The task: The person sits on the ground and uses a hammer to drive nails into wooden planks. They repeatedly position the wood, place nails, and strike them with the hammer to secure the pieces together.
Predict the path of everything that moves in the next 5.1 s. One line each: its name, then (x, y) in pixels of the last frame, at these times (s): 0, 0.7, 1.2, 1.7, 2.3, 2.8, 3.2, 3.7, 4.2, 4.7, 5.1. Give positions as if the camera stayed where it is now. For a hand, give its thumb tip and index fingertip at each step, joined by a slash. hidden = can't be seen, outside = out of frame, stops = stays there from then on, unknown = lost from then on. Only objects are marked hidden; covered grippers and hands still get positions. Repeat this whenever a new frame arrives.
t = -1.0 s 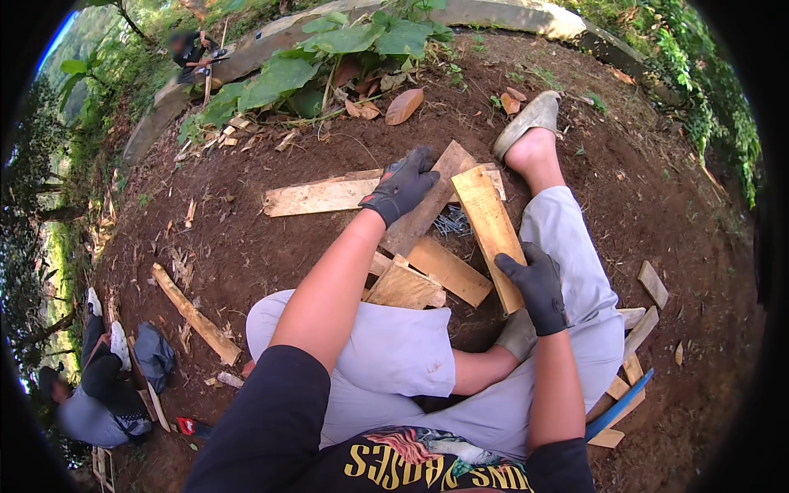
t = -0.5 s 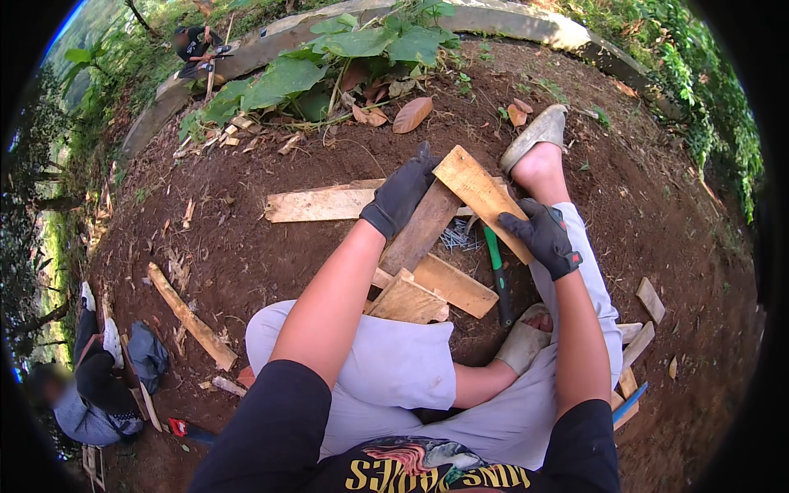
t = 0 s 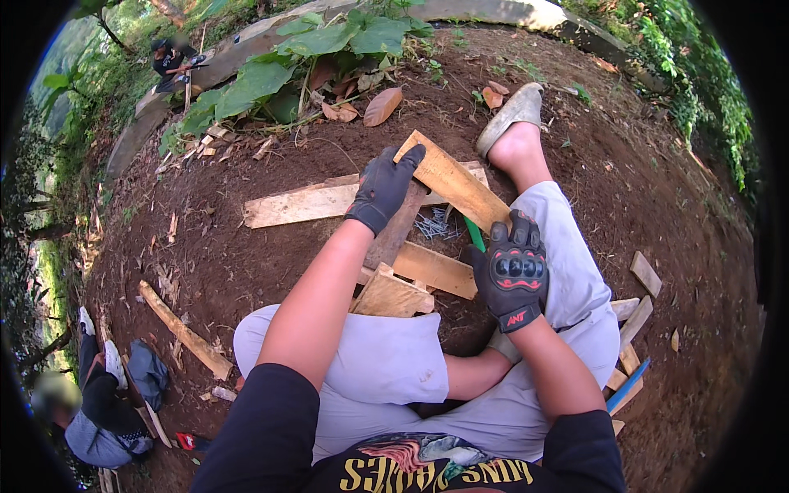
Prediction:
short yellow wooden plank: (454, 182) (265, 98) (319, 88) (355, 104) (416, 121) (466, 192) (470, 191) (470, 191) (470, 191) (455, 185) (461, 186)
L-shaped joined brown and yellow planks: (394, 229) (291, 187) (316, 187) (338, 195) (380, 209) (407, 240) (413, 232) (413, 232) (413, 232) (413, 243) (410, 237)
long pale wooden plank: (348, 198) (356, 195) (358, 226) stops
green-handled claw hammer: (476, 237) (476, 237) (476, 237) (466, 238) (535, 219) (549, 193) (641, 189) (613, 168) (562, 177) (481, 179) (472, 189)
left hand: (416, 146)/(399, 149) (211, 124)/(227, 134) (243, 110)/(256, 126) (286, 107)/(286, 124) (343, 115)/(359, 120) (429, 173)/(402, 170) (417, 286)/(371, 243) (357, 281)/(340, 256) (408, 254)/(356, 239) (446, 231)/(398, 184) (444, 231)/(431, 193)
right hand: (477, 248)/(499, 225) (401, 187)/(407, 160) (389, 227)/(391, 187) (457, 271)/(470, 239) (521, 246)/(521, 252) (520, 226)/(526, 238) (595, 196)/(584, 208) (568, 173)/(558, 176) (529, 213)/(535, 219) (479, 223)/(504, 200) (492, 232)/(512, 224)

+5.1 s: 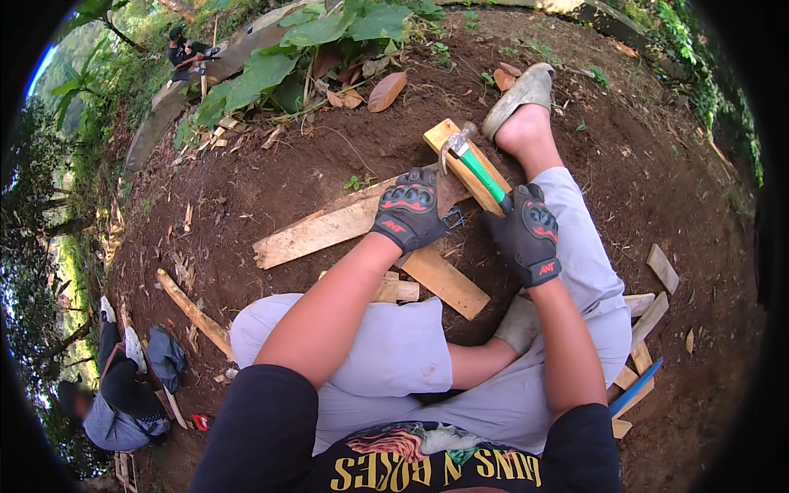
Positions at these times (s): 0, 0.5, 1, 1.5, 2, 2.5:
short yellow wooden plank: (470, 170) (483, 225) (472, 218) (481, 197) (498, 223) (471, 217)
L-shaped joined brown and yellow planks: (419, 222) (419, 230) (413, 240) (417, 221) (423, 217) (403, 209)
green-handled claw hammer: (481, 174) (502, 238) (494, 219) (506, 206) (514, 217) (471, 217)
left hand: (454, 216)/(442, 177) (448, 191)/(429, 162) (431, 240)/(415, 197) (439, 223)/(421, 183) (410, 237)/(401, 207) (396, 233)/(383, 197)
right hand: (503, 219)/(525, 210) (513, 271)/(525, 260) (494, 261)/(513, 251) (496, 247)/(516, 236) (493, 260)/(517, 263) (471, 259)/(494, 257)

